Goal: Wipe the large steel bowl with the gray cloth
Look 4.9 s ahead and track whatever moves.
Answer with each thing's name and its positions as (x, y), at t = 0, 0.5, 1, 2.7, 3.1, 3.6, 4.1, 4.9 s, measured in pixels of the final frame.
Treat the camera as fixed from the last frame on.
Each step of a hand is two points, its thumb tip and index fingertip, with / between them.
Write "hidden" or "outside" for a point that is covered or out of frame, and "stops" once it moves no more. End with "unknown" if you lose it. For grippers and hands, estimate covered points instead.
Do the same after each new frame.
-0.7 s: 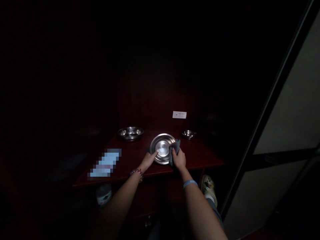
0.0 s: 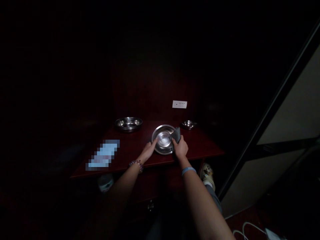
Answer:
gray cloth: (176, 137) (176, 142) (175, 143) (176, 143) (174, 139) stops
right hand: (173, 139)/(178, 139) (174, 142)/(174, 141) (172, 146)/(174, 143) (176, 143)/(179, 142) (177, 141)/(179, 134) (175, 140)/(178, 133) stops

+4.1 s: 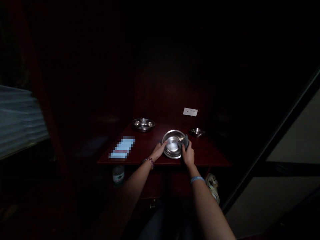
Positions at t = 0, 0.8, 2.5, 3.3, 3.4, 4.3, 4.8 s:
large steel bowl: (174, 144) (175, 142) (176, 145) (176, 138) (176, 139) (180, 138) (177, 137)
gray cloth: (184, 143) (184, 144) (186, 143) (182, 145) (182, 146) (185, 146) (180, 148)
left hand: (168, 141)/(169, 144) (170, 148)/(172, 144) (169, 149)/(171, 149) (172, 148)/(172, 144) (170, 146)/(172, 143) (176, 152)/(172, 142) (171, 142)/(173, 142)
right hand: (184, 145)/(187, 141) (183, 144)/(184, 143) (185, 145)/(188, 141) (181, 144)/(186, 142) (180, 145)/(185, 143) (185, 144)/(185, 145) (179, 145)/(179, 145)

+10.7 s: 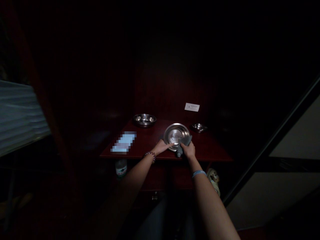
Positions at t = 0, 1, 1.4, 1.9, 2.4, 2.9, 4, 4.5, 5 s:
left hand: (175, 144)/(173, 139) (171, 143)/(172, 141) (176, 144)/(175, 139) (171, 140)/(172, 138) (168, 133)/(170, 138) (165, 135)/(166, 138) (167, 136)/(166, 134) stops
right hand: (181, 143)/(185, 140) (185, 141)/(187, 140) stops

